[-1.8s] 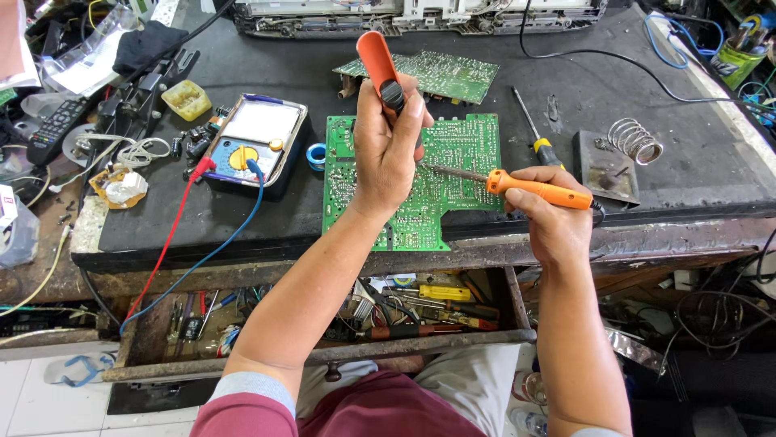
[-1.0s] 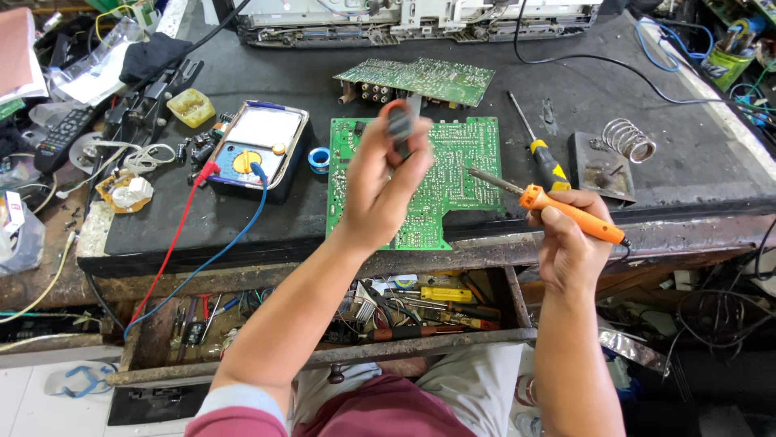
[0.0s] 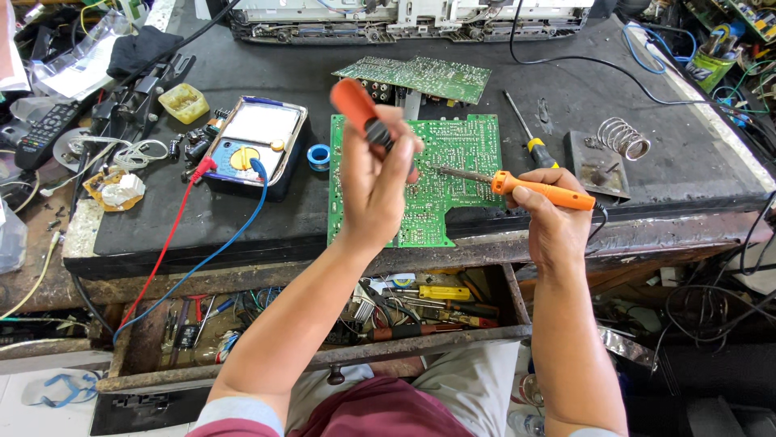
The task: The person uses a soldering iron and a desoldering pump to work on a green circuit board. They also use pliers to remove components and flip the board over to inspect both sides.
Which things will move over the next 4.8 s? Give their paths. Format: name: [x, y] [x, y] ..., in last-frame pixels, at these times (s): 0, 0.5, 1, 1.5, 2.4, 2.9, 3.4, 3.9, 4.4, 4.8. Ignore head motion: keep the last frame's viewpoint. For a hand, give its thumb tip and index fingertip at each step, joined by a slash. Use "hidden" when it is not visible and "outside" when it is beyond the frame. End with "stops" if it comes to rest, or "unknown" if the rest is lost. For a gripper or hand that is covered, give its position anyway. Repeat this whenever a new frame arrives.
orange soldering iron: [517, 187] [513, 186] [572, 193] [729, 202] [635, 142] stops
red and black desoldering pump: [373, 126] [403, 96] [410, 96] [382, 304] [364, 317] stops
dark-handled needle-nose pliers: hidden hidden hidden hidden hidden hidden hidden hidden [443, 285] [465, 273]
left hand: [407, 142]/[406, 122] [427, 113]/[423, 92] [437, 125]/[441, 119] [375, 321]/[375, 299] [354, 181]/[341, 155] [352, 162]/[353, 167] [349, 168]/[344, 150] [348, 172]/[333, 154] stops
right hand: [516, 190]/[526, 178] [514, 190]/[523, 178] [572, 203]/[584, 190] [718, 186]/[730, 200] [625, 175]/[625, 166] [476, 329]/[474, 327] [367, 342]/[387, 305] [374, 320]/[382, 301] [443, 303]/[430, 274] [458, 270]/[451, 274]

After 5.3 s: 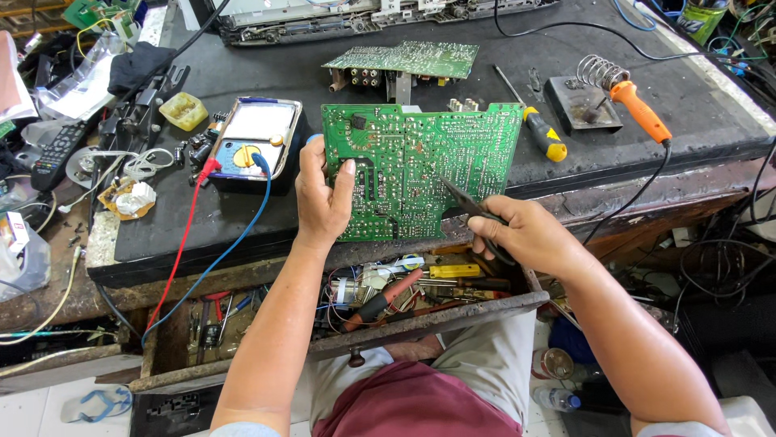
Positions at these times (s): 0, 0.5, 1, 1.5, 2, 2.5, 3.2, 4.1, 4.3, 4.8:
large green and tan circuit board: [418, 170] [419, 170] [423, 169] [423, 169] [421, 169] [418, 179] [429, 184] [424, 188] stops
dark-handled needle-nose pliers: [478, 216] [472, 209] [473, 204] [480, 187] [477, 253] hidden hidden hidden hidden hidden
left hand: [349, 162]/[334, 141] [348, 164]/[334, 143] [348, 164]/[334, 144] [352, 165]/[334, 141] [355, 168]/[336, 143] [346, 165]/[342, 158] [362, 198]/[363, 205] [433, 226]/[417, 208] stops
right hand: [470, 222]/[475, 238] [467, 216]/[465, 223] [466, 211]/[471, 222] [480, 198]/[496, 210] [471, 264]/[474, 261] [521, 214]/[517, 201] [491, 181]/[483, 175] [440, 192]/[442, 164] [441, 199]/[443, 166] [441, 203]/[445, 168]

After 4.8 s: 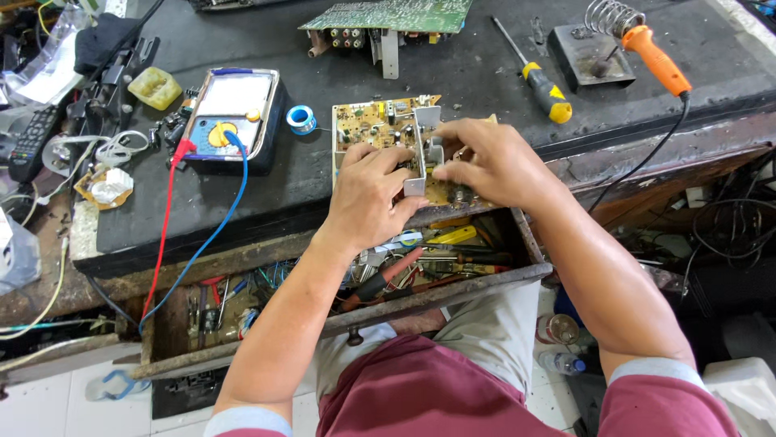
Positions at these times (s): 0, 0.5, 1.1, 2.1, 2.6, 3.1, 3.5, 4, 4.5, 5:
large green and tan circuit board: [418, 160] [417, 158] [420, 159] [445, 118] [422, 76] stops
dark-handled needle-nose pliers: hidden hidden hidden hidden hidden [446, 216] [467, 143] [448, 140] [444, 134] [452, 142]
small metal heatsink component: [435, 152] [441, 166] [445, 172] hidden hidden hidden hidden hidden hidden hidden
left hand: [426, 202]/[412, 179] [423, 204]/[412, 161] [439, 188]/[446, 152] [450, 103]/[430, 86] [426, 13]/[416, 15] [421, 13]/[421, 20] [423, 12]/[436, 18] [422, 13]/[426, 20] [421, 12]/[431, 23] [422, 12]/[431, 15]
right hand: [434, 176]/[438, 137] [443, 191]/[443, 149] [454, 213]/[463, 172] [463, 258]/[468, 253] [455, 264]/[452, 252] [449, 231]/[452, 225] [460, 151]/[455, 159] [444, 150]/[436, 158] [439, 142]/[430, 149] [448, 152]/[443, 161]

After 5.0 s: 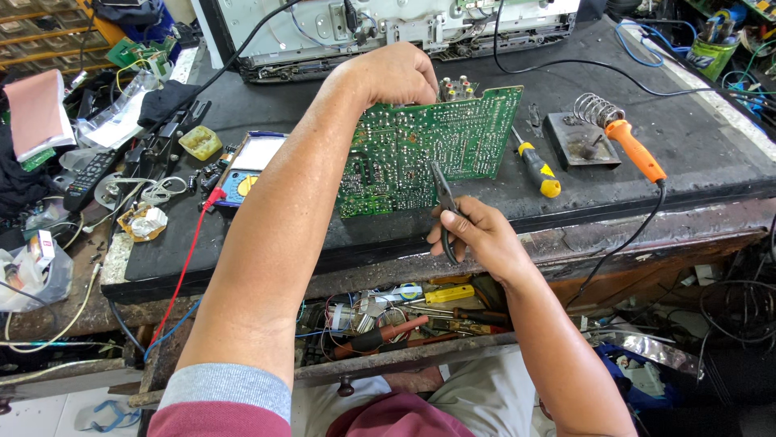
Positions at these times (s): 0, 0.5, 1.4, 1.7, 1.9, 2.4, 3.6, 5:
dark-handled needle-nose pliers: [447, 206] [447, 206] [443, 204] [447, 205] [488, 191] [517, 176] [511, 181] [486, 213]
left hand: [425, 102]/[433, 104] [420, 104]/[434, 108] [422, 103]/[434, 109] [421, 103]/[434, 107] [419, 103]/[433, 107] [426, 104]/[440, 105] [424, 109]/[436, 108] [456, 125]/[434, 112]
right hand: [445, 215]/[441, 222] [444, 213]/[440, 221] [441, 210]/[434, 217] [445, 212]/[439, 218] [489, 201]/[492, 177] [526, 170]/[521, 145] [577, 186]/[574, 175] [471, 232]/[466, 223]

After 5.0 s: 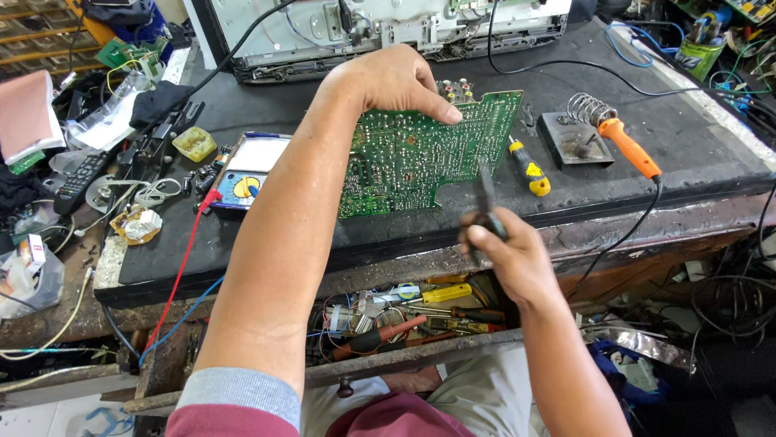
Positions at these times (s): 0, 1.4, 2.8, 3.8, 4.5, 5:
large green and tan circuit board: [422, 157] [420, 156] [426, 162] [415, 276] [415, 226] [408, 216]
dark-handled needle-nose pliers: [486, 211] [441, 186] [445, 199] [486, 158] [489, 170] [489, 170]
small metal heatsink component: hidden hidden hidden [441, 195] [517, 117] [468, 248]
left hand: [457, 124]/[434, 112] [456, 121]/[433, 108] [426, 117]/[438, 117] [424, 298]/[447, 277] [415, 235]/[428, 233] [456, 281]/[443, 236]
right hand: [473, 231]/[466, 221] [436, 194]/[430, 202] [441, 211]/[431, 217] [488, 172]/[490, 149] [514, 141]/[515, 131] [471, 261]/[474, 244]

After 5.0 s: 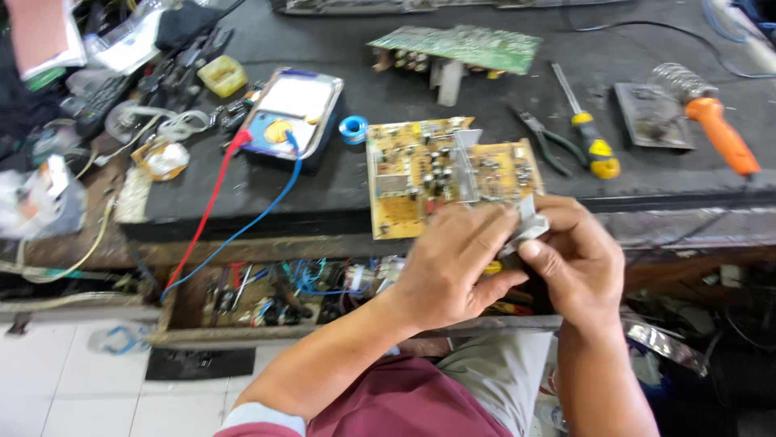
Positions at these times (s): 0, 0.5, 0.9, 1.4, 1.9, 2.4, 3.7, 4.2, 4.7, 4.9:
small metal heatsink component: [524, 227] [249, 136] [232, 104] [237, 111] stops
left hand: [513, 265]/[507, 212] [238, 160]/[236, 150] [248, 103]/[232, 82] [433, 239]/[437, 210] [442, 252]/[441, 223] [434, 202]/[442, 199] [444, 209]/[452, 204] [450, 205]/[457, 201] stops
right hand: [529, 243]/[533, 224] [464, 287]/[459, 266] [565, 233]/[562, 222] [561, 212]/[543, 217] [539, 239]/[536, 234] [535, 239]/[531, 236] [533, 222]/[543, 214] [508, 210]/[515, 207] [516, 191]/[520, 184] [510, 190]/[513, 185]

